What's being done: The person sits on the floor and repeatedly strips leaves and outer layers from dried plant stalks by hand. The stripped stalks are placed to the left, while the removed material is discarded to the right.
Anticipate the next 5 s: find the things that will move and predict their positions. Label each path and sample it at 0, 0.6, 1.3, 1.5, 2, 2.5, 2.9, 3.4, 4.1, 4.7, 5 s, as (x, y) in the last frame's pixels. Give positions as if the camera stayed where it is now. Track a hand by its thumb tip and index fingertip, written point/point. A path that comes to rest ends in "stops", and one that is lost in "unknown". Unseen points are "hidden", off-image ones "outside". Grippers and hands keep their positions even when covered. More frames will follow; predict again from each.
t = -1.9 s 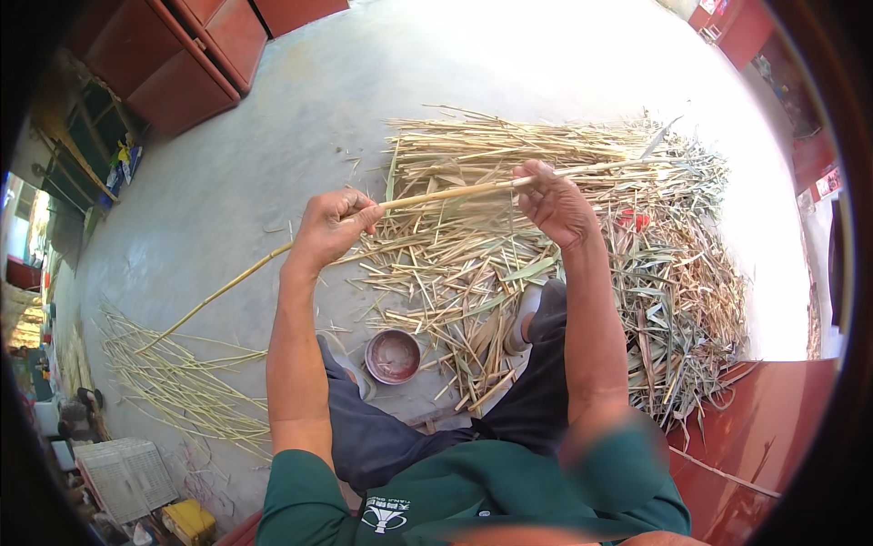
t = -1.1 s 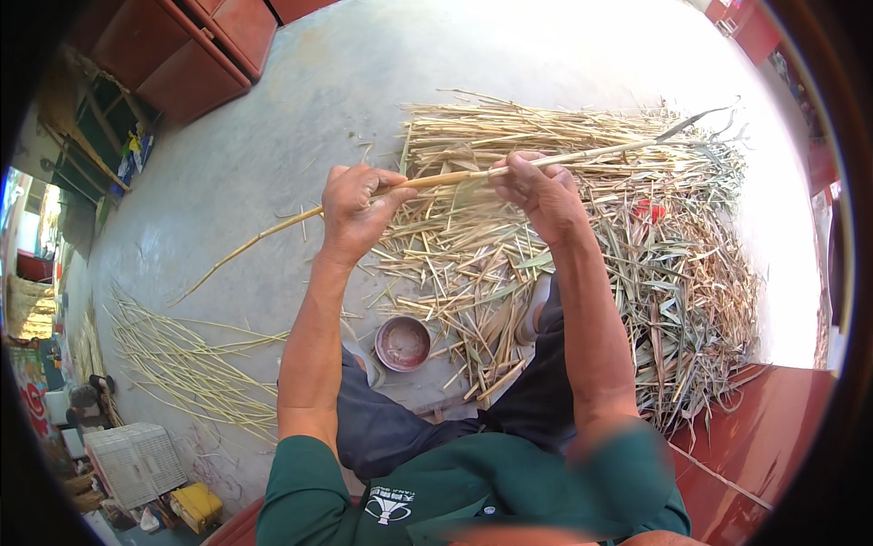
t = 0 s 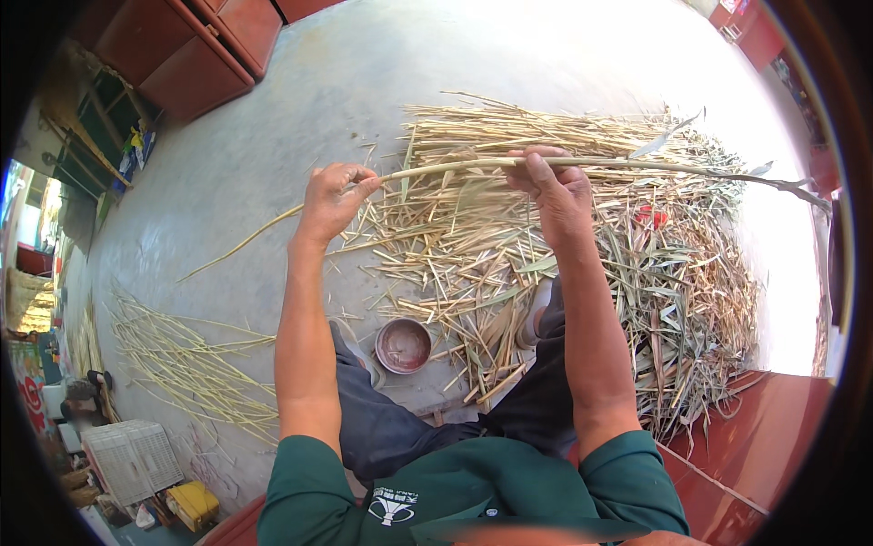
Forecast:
long reed stalk with green leaves: (457, 165) (464, 176) (440, 168) (437, 167) (455, 174) (458, 182) (452, 187) (453, 192) (438, 183) (429, 179) (444, 186)
left hand: (385, 187)/(377, 181) (372, 138)/(374, 137) (381, 181)/(372, 173) (359, 186)/(349, 179) (426, 181)/(420, 175) (450, 191)/(442, 172) (418, 203)/(414, 194) (384, 157)/(381, 157) (411, 191)/(408, 188) (394, 190)/(388, 187) (444, 199)/(437, 187)
right hand: (533, 156)/(527, 153) (540, 152)/(527, 158) (529, 157)/(519, 166) (527, 156)/(513, 162) (515, 162)/(502, 164) (483, 174)/(477, 175) (516, 168)/(510, 166) (521, 164)/(513, 156) (530, 162)/(522, 161) (545, 155)/(532, 162) (511, 166)/(499, 173)

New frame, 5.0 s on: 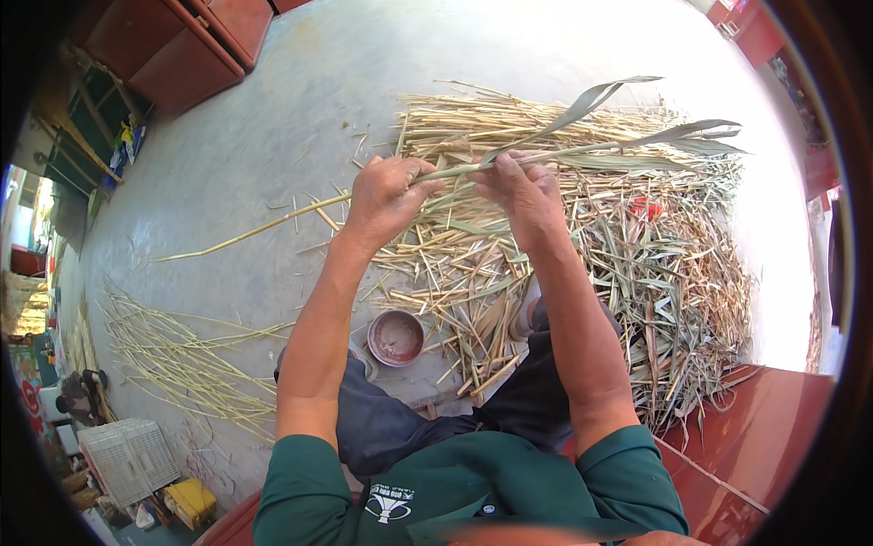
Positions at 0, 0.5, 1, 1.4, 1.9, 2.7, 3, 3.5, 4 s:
long reed stalk with green leaves: (436, 175) (417, 185) (423, 174) (425, 175) (420, 183) (415, 183) (403, 185) (370, 203) (378, 189)
left hand: (436, 188)/(429, 177) (407, 171)/(389, 145) (414, 186)/(410, 181) (438, 186)/(434, 176) (415, 169)/(399, 151) (432, 197)/(422, 187) (435, 181)/(429, 182) (372, 143)/(354, 139) (403, 190)/(398, 188)
right hand: (505, 155)/(493, 162) (487, 162)/(475, 165) (495, 160)/(488, 156) (495, 159)/(485, 163) (496, 164)/(488, 163) (499, 157)/(482, 163) (495, 159)/(473, 169) (480, 172)/(471, 177) (501, 160)/(489, 162)

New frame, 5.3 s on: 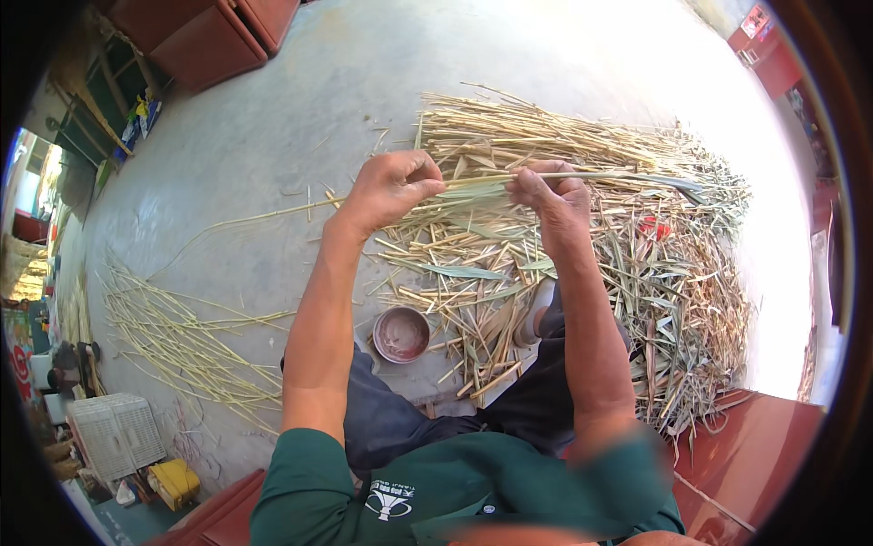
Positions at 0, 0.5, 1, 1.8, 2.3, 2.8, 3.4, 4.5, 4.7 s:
long reed stalk with green leaves: (389, 191) (357, 202) (197, 258) hidden hidden hidden hidden hidden hidden
handful of loose green leaves: hidden hidden hidden (482, 191) (490, 190) (635, 281) hidden hidden hidden
bunch of leaf and husk scraps: hidden hidden hidden hidden hidden (485, 191) (490, 185) (541, 237) (653, 268)
left hand: (435, 188)/(430, 184) (449, 203)/(444, 195) (315, 253)/(319, 251) (317, 279)/(307, 262) (378, 314)/(371, 299) (383, 324)/(379, 305) (390, 323)/(387, 303) stops
right hand: (530, 170)/(531, 169) (520, 196)/(529, 193) (574, 166)/(577, 161) (519, 207)/(523, 193) (483, 205)/(478, 197) (638, 291)/(638, 288) (497, 211)/(490, 197) (548, 272)/(545, 259) (639, 316)/(644, 307)

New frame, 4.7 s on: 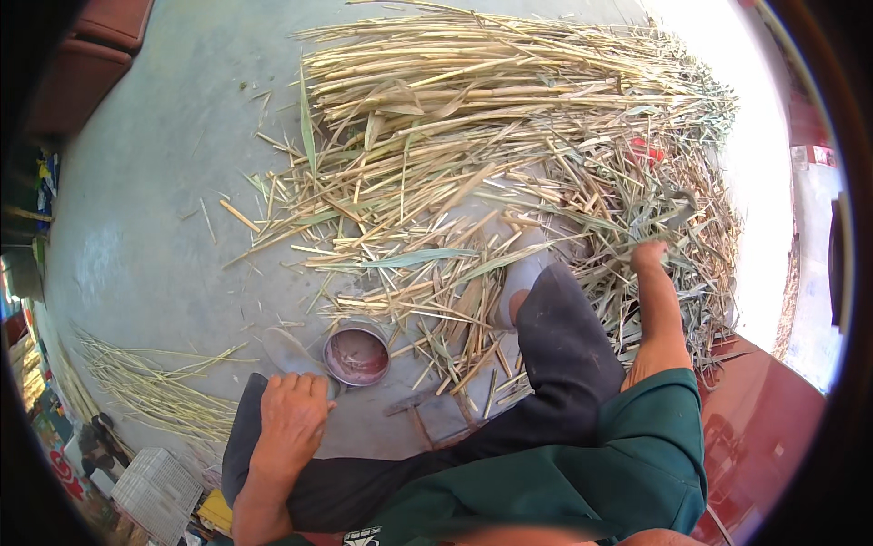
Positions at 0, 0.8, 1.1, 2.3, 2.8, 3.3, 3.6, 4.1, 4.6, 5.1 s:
long dry tan reed stalk: hidden (468, 128) (501, 119) (516, 216) hidden (178, 451) (400, 270) (479, 200) (489, 188) (390, 229)
left hand: (336, 407)/(322, 394) (364, 362)/(366, 352) (365, 359)/(367, 354) (64, 371)/(66, 375) (51, 420)/(41, 408) (127, 400)/(122, 400) (199, 368)/(182, 371) (116, 316)/(121, 303) (188, 283)/(167, 257) (283, 298)/(266, 292)
right hand: (632, 266)/(638, 253) (466, 124)/(461, 128) (501, 113)/(493, 119) (529, 150)/(521, 158) unknown

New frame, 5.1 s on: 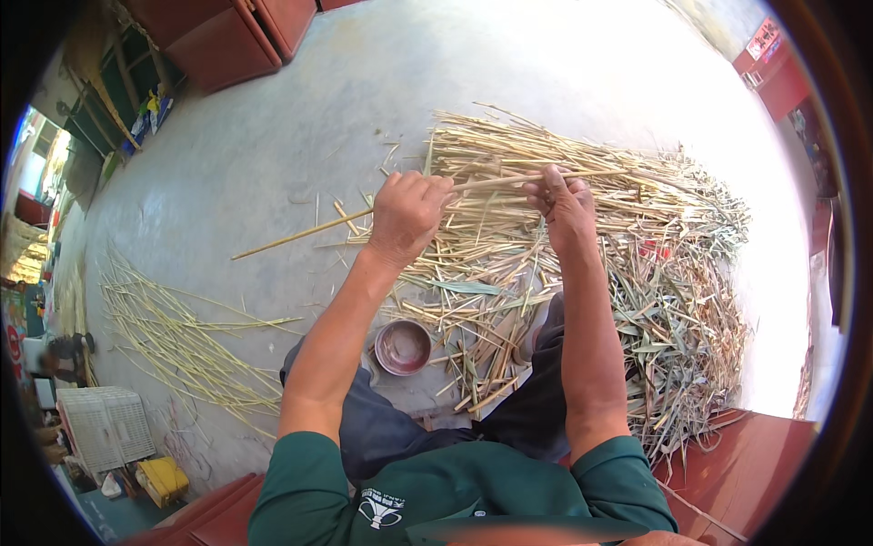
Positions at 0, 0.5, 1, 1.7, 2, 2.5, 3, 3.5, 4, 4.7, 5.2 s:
long dry tan reed stalk: (505, 180) (494, 189) (509, 189) (498, 177) (492, 195) (501, 197) (497, 199) (501, 183) (486, 192) (475, 188) (473, 187)
left hand: (449, 196)/(448, 186) (437, 190)/(424, 178) (428, 176)/(418, 174) (361, 194)/(352, 191) (458, 208)/(452, 198) (434, 222)/(430, 225) (373, 162)/(360, 161) (394, 196)/(388, 192) (462, 202)/(459, 191) (401, 152)/(387, 146) (380, 195)/(374, 189)
right hand: (548, 166)/(538, 172) (533, 172)/(525, 186) (530, 171)/(524, 186) (567, 169)/(557, 181) (514, 182)/(504, 189) (535, 179)/(526, 181) (544, 186)/(535, 185) (536, 174)/(529, 173) (519, 183)/(507, 187) (544, 180)/(534, 188) (561, 177)/(553, 180)

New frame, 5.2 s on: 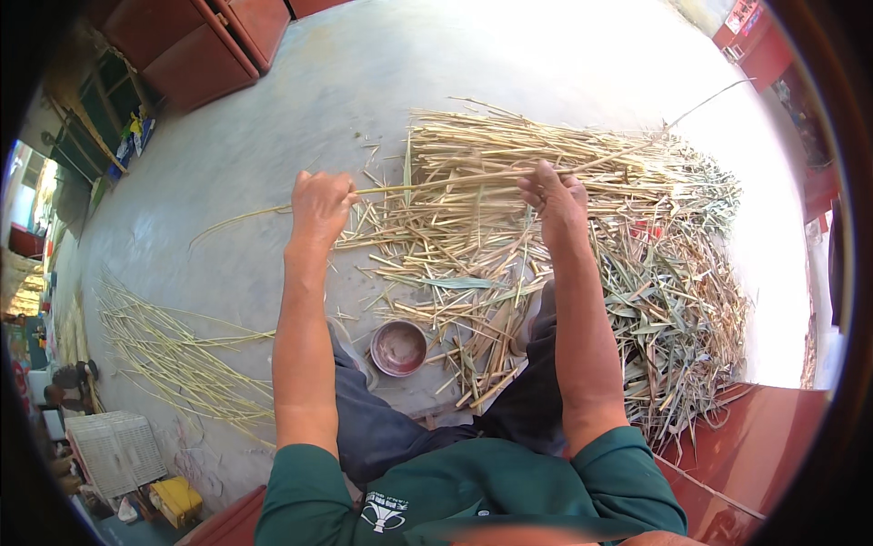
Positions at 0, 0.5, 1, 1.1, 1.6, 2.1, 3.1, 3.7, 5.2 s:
long dry tan reed stalk: (450, 182) (467, 189) (474, 200) (468, 207) (439, 199) (445, 206) (412, 182) (427, 194) (412, 206)
left hand: (359, 198)/(352, 193) (440, 202)/(438, 199) (375, 155)/(369, 157) (374, 164)/(359, 155) (384, 211)/(374, 210) (440, 219)/(434, 213) (373, 192)/(370, 187) (408, 170)/(397, 161) (381, 163)/(378, 165)
right hand: (539, 163)/(531, 167) (504, 176)/(487, 175) (503, 184)/(489, 181) (504, 182)/(489, 181) (520, 166)/(512, 173) (480, 183)/(474, 185) (515, 169)/(508, 173) (491, 183)/(488, 186) (517, 170)/(504, 181)

